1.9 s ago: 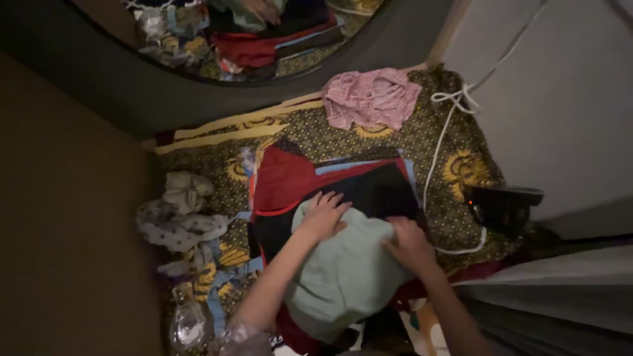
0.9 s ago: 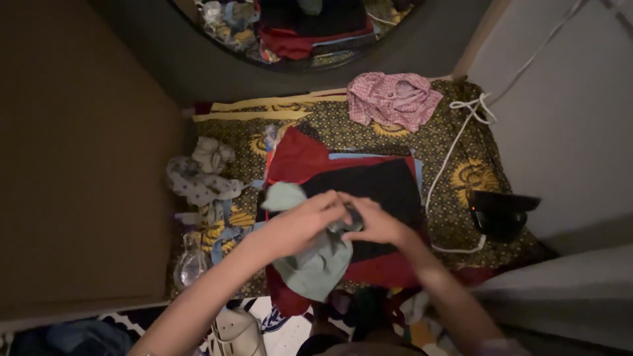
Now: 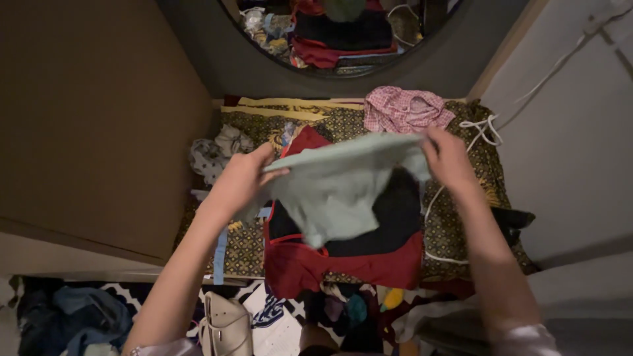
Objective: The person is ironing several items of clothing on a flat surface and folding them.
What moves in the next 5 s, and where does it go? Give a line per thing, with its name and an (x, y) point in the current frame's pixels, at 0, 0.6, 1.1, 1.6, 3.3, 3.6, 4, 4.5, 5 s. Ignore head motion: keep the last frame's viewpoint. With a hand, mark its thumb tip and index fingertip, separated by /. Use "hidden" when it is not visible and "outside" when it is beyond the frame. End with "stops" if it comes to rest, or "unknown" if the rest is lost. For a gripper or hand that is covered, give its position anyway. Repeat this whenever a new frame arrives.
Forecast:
mint green shirt: (338, 186) (370, 196) (337, 212) (328, 222) (339, 207) (339, 207) (350, 220) (341, 230) (341, 230)
left hand: (274, 175)/(267, 163) (311, 210)/(297, 216) (290, 254)/(288, 253) (287, 275)/(276, 268) (334, 265)/(333, 223) (328, 265)/(330, 227) (332, 259)/(332, 216) (284, 227)/(288, 224) (204, 185)/(204, 176)
right hand: (422, 142)/(423, 136) (473, 145)/(474, 142) (312, 126)/(313, 125) (288, 167)/(282, 153) unknown

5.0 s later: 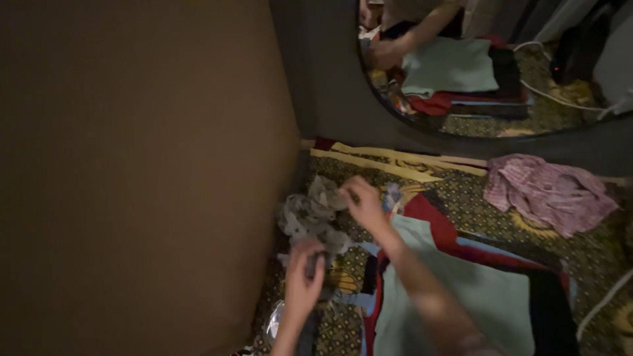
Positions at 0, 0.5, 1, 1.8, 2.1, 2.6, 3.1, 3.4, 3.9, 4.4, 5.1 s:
cream dotted top: (325, 196) (337, 197) (450, 264) (595, 346) outside outside outside outside (593, 293) (536, 337) (485, 353)
left hand: (323, 258)/(324, 246) (328, 188)/(327, 190) (422, 203)/(426, 197) (631, 310)/outside (558, 327)/(562, 316) outside outside/(597, 345) (572, 315)/(572, 300) (494, 258)/(506, 252) outside (430, 342)/(421, 327)
right hand: (343, 192)/(341, 190) (419, 252)/(420, 247) (473, 255)/(469, 250) (572, 346)/(577, 319) outside/(628, 348) outside outside outside outside (592, 231)/(591, 223) (440, 293)/(439, 289)

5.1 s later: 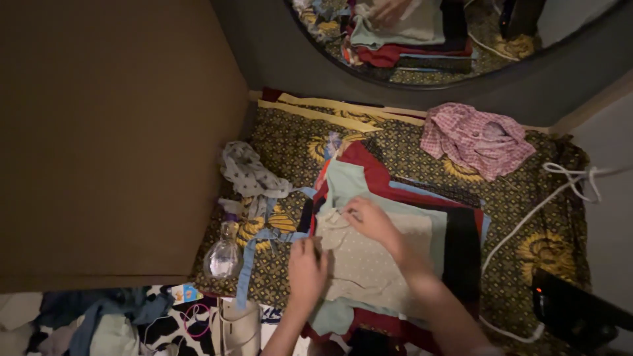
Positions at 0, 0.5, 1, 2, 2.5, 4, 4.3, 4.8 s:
cream dotted top: (371, 257) (370, 245) (366, 244) (366, 264) stops
grey star-print onesie: (251, 174) (251, 174) (251, 174) (251, 174) (247, 169) (341, 172) (398, 220) (495, 311)
left hand: (325, 252)/(319, 241) (316, 267)/(314, 256) (327, 257)/(319, 230) (347, 303)/(361, 267) (264, 199)/(263, 189) (321, 128)/(326, 122) (319, 173)/(330, 160) (550, 331)/(583, 249)
right hand: (345, 215)/(346, 212) (349, 192)/(351, 193) (361, 194)/(364, 173) (400, 271)/(415, 248) (281, 202)/(280, 190) (368, 202)/(369, 188) (493, 205)/(486, 185) (506, 232)/(522, 217)

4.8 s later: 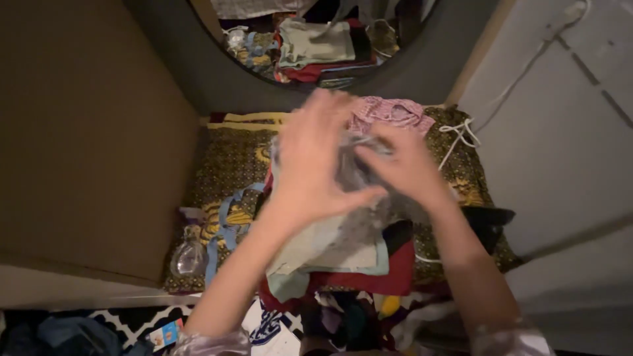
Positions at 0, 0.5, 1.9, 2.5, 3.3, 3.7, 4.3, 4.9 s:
grey star-print onesie: (354, 183) (370, 215) (395, 232) (360, 223) (342, 229) stops
left hand: (372, 171)/(346, 97) (315, 174)/(318, 158) (339, 264)/(340, 246) (315, 266)/(304, 257) (282, 261)/(260, 247) (329, 246)/(323, 208) (327, 243)/(327, 190) (354, 230)/(359, 220)
right hand: (366, 144)/(374, 132) (428, 220)/(427, 217) (447, 238)/(433, 217) (330, 140)/(328, 133) (283, 203)/(274, 186) (342, 207)/(344, 188) (350, 258)/(359, 215) (388, 136)/(398, 129)

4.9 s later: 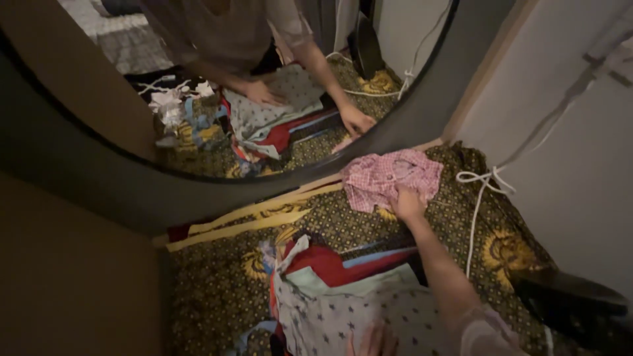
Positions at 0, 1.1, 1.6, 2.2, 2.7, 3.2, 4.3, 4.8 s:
pink gingham dress: (392, 179) (488, 334) (507, 328) (388, 351) (388, 351) (383, 340) stops
black clothes iron: (579, 305) (579, 305) (579, 305) (579, 305) (579, 305) (572, 334) (442, 331) outside
left hand: (389, 342)/(392, 328) (454, 276)/(458, 253) (400, 322)/(413, 283) (316, 340)/(286, 331) (301, 317)/(283, 314) outside (310, 344)/(303, 315) outside
right hand: (388, 197)/(396, 185) outside outside outside/(430, 335) (453, 286)/(455, 271) (572, 352)/(593, 350) (433, 305)/(437, 287) (368, 352)/(385, 341)

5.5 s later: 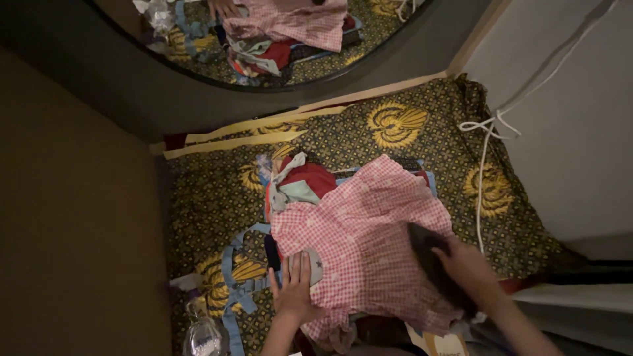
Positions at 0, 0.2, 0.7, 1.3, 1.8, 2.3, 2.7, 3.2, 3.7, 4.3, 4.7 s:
pink gingham dress: (366, 247) (366, 247) (366, 247) (366, 247) (363, 247) (362, 239) (349, 231) (348, 230) (346, 237) (351, 246) (353, 254)
black clothes iron: (440, 265) (468, 258) (432, 124) (429, 147) stops
left hand: (323, 318)/(302, 254) (320, 307)/(304, 267) (393, 239)/(386, 203) (406, 280)/(416, 247) (351, 326)/(355, 293) (318, 332)/(319, 312) (305, 258)/(280, 265) (292, 268)/(284, 264) (269, 271)/(258, 259) (294, 216)/(290, 191) (280, 247)/(287, 234)
right hand: (432, 250)/(450, 249) (463, 236)/(484, 239) (452, 125)/(446, 134) (442, 164)/(454, 156) (412, 316)/(399, 293) (462, 259)/(456, 253) (413, 200)/(414, 196) (392, 276)/(383, 247) (402, 266)/(396, 253) (377, 190)/(365, 167) (415, 223)/(411, 218)

